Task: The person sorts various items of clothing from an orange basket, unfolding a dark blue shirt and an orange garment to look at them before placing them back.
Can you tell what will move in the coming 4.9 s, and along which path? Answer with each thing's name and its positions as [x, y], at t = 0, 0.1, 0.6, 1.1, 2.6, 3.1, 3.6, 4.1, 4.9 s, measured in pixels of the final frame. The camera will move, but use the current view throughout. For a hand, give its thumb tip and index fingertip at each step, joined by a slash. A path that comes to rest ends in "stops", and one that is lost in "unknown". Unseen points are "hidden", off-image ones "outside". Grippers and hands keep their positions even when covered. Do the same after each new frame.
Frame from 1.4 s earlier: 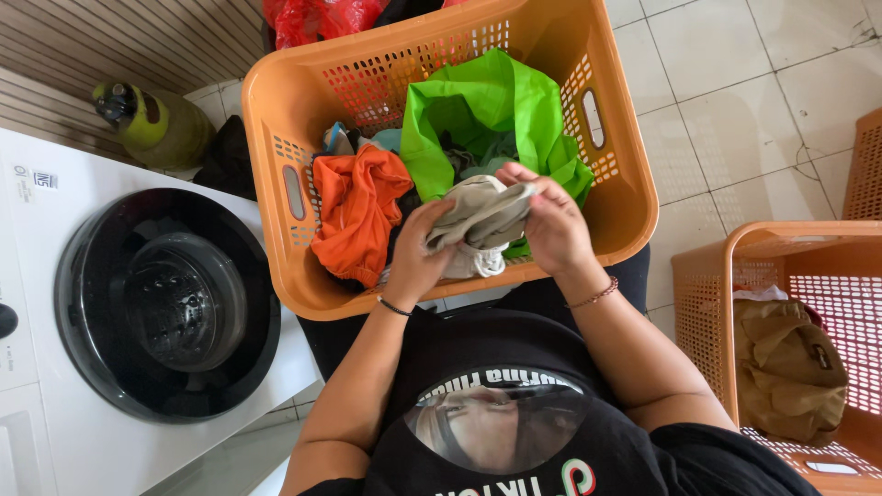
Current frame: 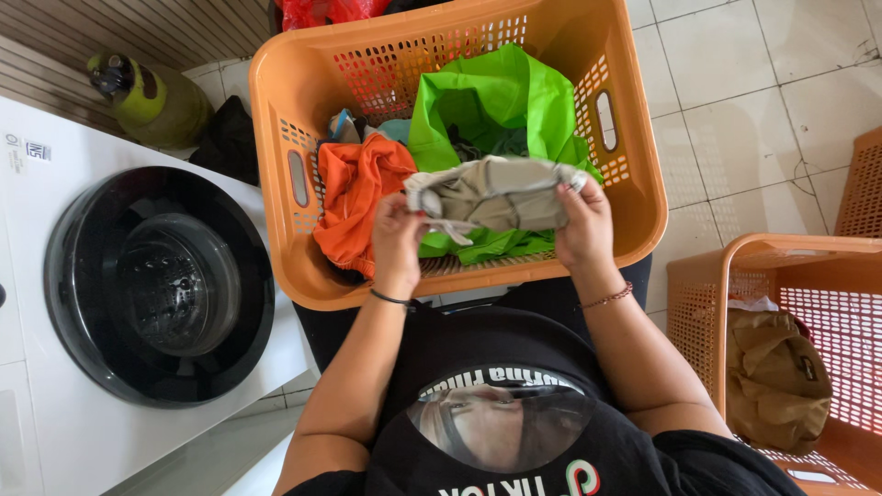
light grey garment with dark seams: [493, 194] [495, 191] [489, 206] [469, 220] [461, 227] [467, 231] [472, 219] [464, 225] [478, 229]
left hand: [421, 217]/[411, 202] [400, 209]/[386, 194] [419, 198]/[418, 202] [429, 196]/[427, 223] [423, 192]/[427, 198] [446, 202]/[448, 207] [448, 204]/[431, 217] [466, 235]/[465, 227] [438, 202]/[443, 200]
right hand: [561, 186]/[560, 177] [575, 178]/[575, 168] [573, 188]/[589, 165] [471, 221]/[474, 218] [481, 241]/[477, 229] [490, 230]/[496, 227] [497, 232]/[503, 223] [490, 228]/[487, 215] [511, 190]/[500, 182]

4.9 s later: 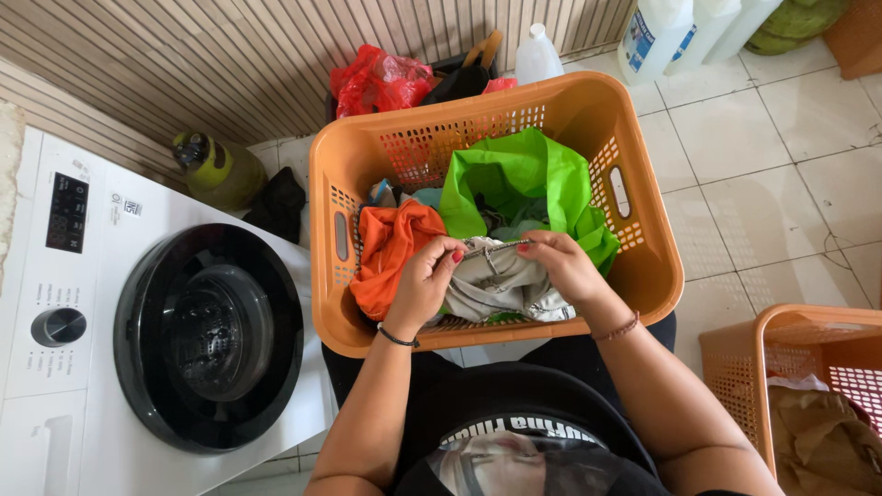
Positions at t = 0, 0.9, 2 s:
light grey garment with dark seams: [496, 281] [493, 276] [475, 287]
left hand: [460, 256]/[465, 254] [446, 245]/[447, 237] [458, 260]/[465, 259]
right hand: [526, 247]/[517, 240] [527, 254]/[525, 250] [498, 260]/[479, 256]

